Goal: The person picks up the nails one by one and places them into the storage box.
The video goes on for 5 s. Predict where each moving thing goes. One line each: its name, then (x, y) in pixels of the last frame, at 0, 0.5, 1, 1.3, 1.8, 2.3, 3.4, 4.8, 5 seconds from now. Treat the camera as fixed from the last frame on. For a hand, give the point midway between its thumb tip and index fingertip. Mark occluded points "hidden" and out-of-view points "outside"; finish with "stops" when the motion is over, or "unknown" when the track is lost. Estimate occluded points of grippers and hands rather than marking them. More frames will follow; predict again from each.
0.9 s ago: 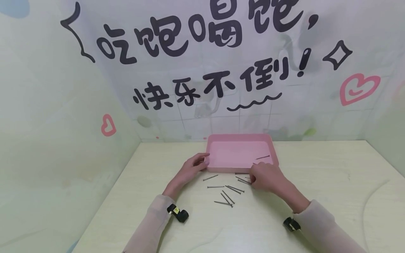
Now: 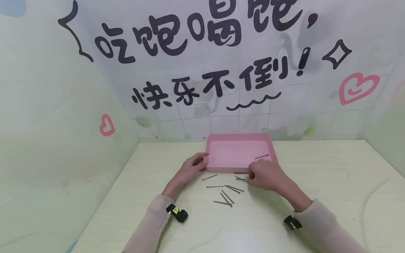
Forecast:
dark metal nail: (244, 179) (249, 181) (248, 181) (248, 181) (251, 183) (254, 179) (261, 160) (260, 165) (260, 165)
right hand: (247, 180) (246, 176) (244, 176) (241, 175) (241, 180) (242, 175) (254, 157) stops

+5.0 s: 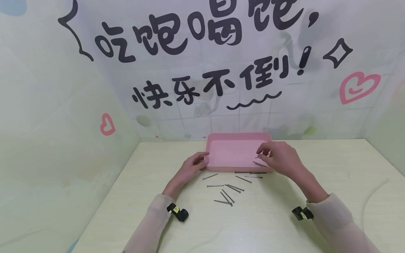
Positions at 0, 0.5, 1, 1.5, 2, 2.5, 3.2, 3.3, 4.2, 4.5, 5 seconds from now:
dark metal nail: (255, 177) (255, 177) (251, 176) (253, 179) (254, 181) (255, 173) (255, 160) (256, 159) (257, 155) stops
right hand: (253, 156) (246, 172) (252, 177) (257, 180) (258, 181) (257, 175) (259, 165) (260, 164) (260, 161) stops

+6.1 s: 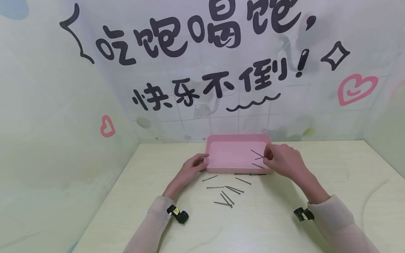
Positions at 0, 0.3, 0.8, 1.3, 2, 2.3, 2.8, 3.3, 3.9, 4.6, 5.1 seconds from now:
dark metal nail: (257, 153) (257, 153) (257, 153) (256, 154) (255, 161) stops
dark metal nail: (258, 174) (258, 174) (258, 174) (258, 174) (258, 174) (258, 174) (257, 175) (263, 188) (264, 187) (259, 178) (257, 173)
right hand: (261, 159) (261, 159) (260, 160) (259, 160) (257, 159) (250, 169) (252, 181) (259, 184) (265, 184) (262, 180) (259, 174)

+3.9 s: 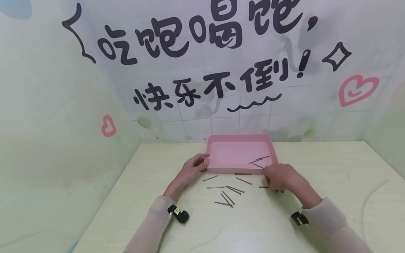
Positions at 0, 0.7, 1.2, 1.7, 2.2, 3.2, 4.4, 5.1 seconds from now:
dark metal nail: (265, 187) (259, 179) (258, 173) (257, 162) (260, 156) (259, 151) (253, 168) (253, 168)
right hand: (266, 185) (263, 181) (260, 174) (257, 166) (260, 161) (260, 156) (255, 161) (244, 181)

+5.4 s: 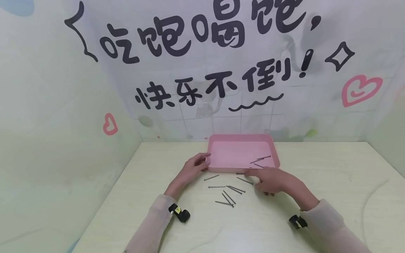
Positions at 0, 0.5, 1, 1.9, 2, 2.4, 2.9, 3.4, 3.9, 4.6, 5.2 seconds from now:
dark metal nail: (243, 174) (243, 174) (242, 174) (247, 181) (247, 181) (247, 182) (252, 186) (253, 187) (253, 187) (254, 188) (256, 187)
right hand: (245, 181) (245, 180) (245, 180) (249, 185) (250, 186) (249, 185) (257, 189) (258, 187) (259, 187) (259, 188) (263, 187)

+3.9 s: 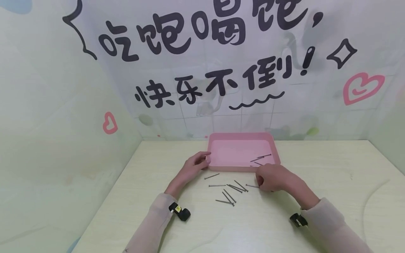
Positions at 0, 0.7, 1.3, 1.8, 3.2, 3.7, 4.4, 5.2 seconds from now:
dark metal nail: (253, 186) (255, 187) (257, 185) (255, 178) (255, 152) (255, 152) (255, 152) (259, 162)
right hand: (259, 186) (260, 187) (264, 185) (260, 178) (257, 157) unknown

